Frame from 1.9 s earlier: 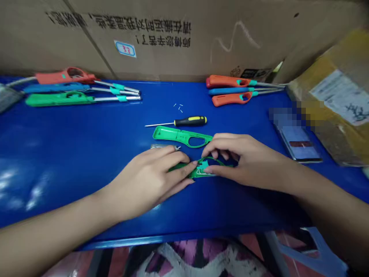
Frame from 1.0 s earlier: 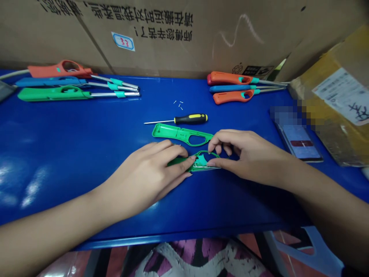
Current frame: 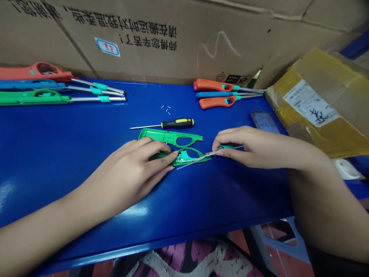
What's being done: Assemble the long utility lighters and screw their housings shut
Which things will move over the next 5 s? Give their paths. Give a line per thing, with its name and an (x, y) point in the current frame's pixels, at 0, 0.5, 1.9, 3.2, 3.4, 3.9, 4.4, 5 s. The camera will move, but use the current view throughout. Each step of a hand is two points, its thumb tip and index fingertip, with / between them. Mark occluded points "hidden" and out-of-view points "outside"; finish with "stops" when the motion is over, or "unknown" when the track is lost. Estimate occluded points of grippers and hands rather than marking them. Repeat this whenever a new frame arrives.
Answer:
green lighter housing half with teal trigger: (179, 158) (180, 157) (178, 158) (179, 159) (180, 159) (181, 156) (181, 168) (181, 162)
metal lighter nozzle tube with teal collar: (227, 148) (225, 152) hidden (213, 155) (220, 153) (233, 150) (249, 146) (250, 150)
left hand: (170, 170)/(179, 158) (172, 170)/(180, 159) (170, 167)/(180, 159) (175, 173)/(180, 163) (172, 174)/(182, 166) (173, 170)/(184, 162) (162, 155)/(166, 150) (152, 153)/(155, 149)
right hand: (220, 153)/(217, 159) (219, 154)/(218, 159) (203, 156)/(207, 153) (193, 160)/(197, 160) (200, 159)/(198, 159) (206, 154)/(209, 156) (192, 172)/(190, 164) (191, 168)/(187, 160)

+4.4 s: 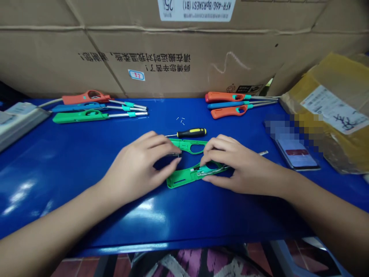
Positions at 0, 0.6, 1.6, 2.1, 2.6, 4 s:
metal lighter nozzle tube with teal collar: (261, 154) (263, 158) (256, 159) stops
clear lighter fuel tank: (172, 155) (169, 157) (184, 168) stops
left hand: (179, 161)/(182, 157) (170, 159)/(172, 156) (184, 174)/(187, 169) stops
right hand: (206, 177)/(204, 170) (205, 174)/(201, 166) (203, 169)/(201, 171) stops

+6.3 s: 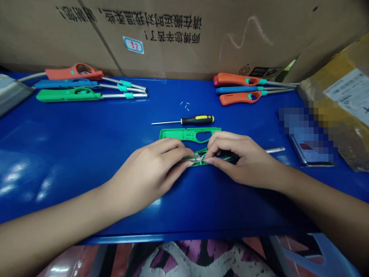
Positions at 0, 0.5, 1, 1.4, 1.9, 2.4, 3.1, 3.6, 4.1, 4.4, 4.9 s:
metal lighter nozzle tube with teal collar: (273, 151) (273, 150) (273, 150) (273, 150) (276, 151) (275, 151) (275, 151) (276, 152) (277, 153) (270, 147) (267, 143)
right hand: (208, 159)/(210, 163) (208, 158)/(207, 162) (207, 158)/(209, 164) (208, 158)/(209, 164) (208, 157)/(205, 161) (207, 158)/(206, 162) (208, 156)/(208, 161) (208, 156)/(206, 161) (207, 160)/(205, 154) (204, 162)/(200, 158) (203, 165)/(195, 156)

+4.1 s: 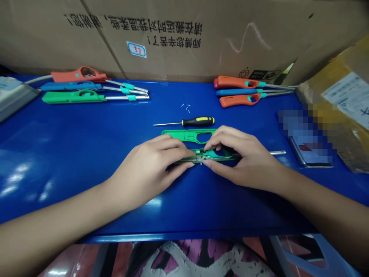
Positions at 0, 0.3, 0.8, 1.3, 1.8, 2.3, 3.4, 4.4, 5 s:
green lighter housing cover half: (191, 136) (191, 136) (191, 136) (191, 136) (191, 136) (191, 136) (191, 136) (194, 132) (204, 133)
metal lighter nozzle tube with teal collar: (276, 153) (269, 148) (265, 144) (268, 144) (277, 145) (275, 145) (248, 150) (234, 153) (234, 153)
clear lighter fuel tank: (188, 160) (187, 159) (187, 161) (186, 160) (187, 158) (186, 157) (186, 156) (179, 159) (179, 159)
left hand: (193, 164)/(197, 158) (195, 165)/(193, 153) (192, 170)/(194, 154) (192, 162)/(197, 152) (186, 156)/(198, 151) (191, 168)/(208, 160) (183, 167)/(202, 158) (179, 135)/(180, 123) (175, 136)/(180, 133)
right hand: (207, 161)/(205, 154) (204, 162)/(201, 158) (203, 165)/(196, 157) (205, 156)/(200, 149) (214, 149)/(208, 143) (212, 157)/(208, 148) (227, 151)/(217, 143) (225, 133)/(230, 132) (223, 138)/(222, 132)

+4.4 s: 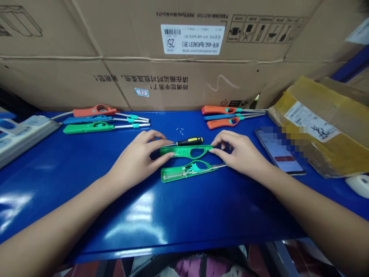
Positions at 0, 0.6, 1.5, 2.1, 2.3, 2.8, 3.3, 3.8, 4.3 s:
green lighter housing cover half: (186, 151) (193, 152) (190, 167) stops
metal lighter nozzle tube with teal collar: (220, 166) (220, 166) (250, 158) (244, 157) (243, 155) (244, 155) (244, 155) (246, 154) (249, 153)
left hand: (174, 154)/(175, 145) (170, 155)/(175, 152) (182, 179)/(185, 169) (181, 180)/(180, 170) (181, 181)/(181, 170) (183, 181)/(183, 170) (183, 182)/(183, 170) (182, 179)/(184, 166) (184, 177)/(188, 168)
right hand: (212, 150)/(215, 149) (208, 154)/(207, 150) (200, 174)/(195, 161) (199, 174)/(191, 163) (199, 174)/(192, 163) (201, 173)/(193, 163) (201, 175)/(194, 164) (202, 172)/(195, 164) (201, 173)/(200, 167)

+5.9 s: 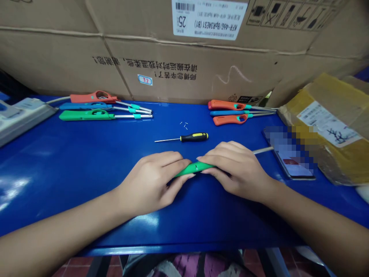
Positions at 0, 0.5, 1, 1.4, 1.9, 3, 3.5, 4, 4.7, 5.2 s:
green lighter housing half with teal trigger: (196, 170) (204, 161) (206, 159) (204, 155) (200, 159) (199, 160) (197, 164) (195, 168) (186, 164) (186, 169)
green lighter housing cover half: (195, 165) (204, 157) (205, 155) (204, 159) (200, 163) (199, 164) (196, 168) (196, 171) (187, 168) (187, 173)
metal lighter nozzle tube with teal collar: (262, 151) (271, 148) (272, 141) (280, 154) (274, 161) hidden (269, 163) (267, 156) (205, 164) (203, 166)
left hand: (189, 177)/(195, 168) (187, 170)/(192, 160) (185, 170)/(192, 160) (184, 149)/(192, 149) (186, 172)/(194, 157) (187, 168)/(194, 158) (188, 171)/(189, 164) (188, 176)/(193, 167) (184, 171)/(184, 166) (183, 175)/(186, 169)
right hand: (205, 170)/(199, 163) (212, 161)/(206, 154) (215, 159)/(209, 151) (213, 164)/(202, 150) (209, 166)/(202, 157) (207, 168)/(203, 158) (206, 168)/(202, 159) (207, 169)/(205, 164) (209, 166)/(207, 162) (204, 169)/(203, 165)

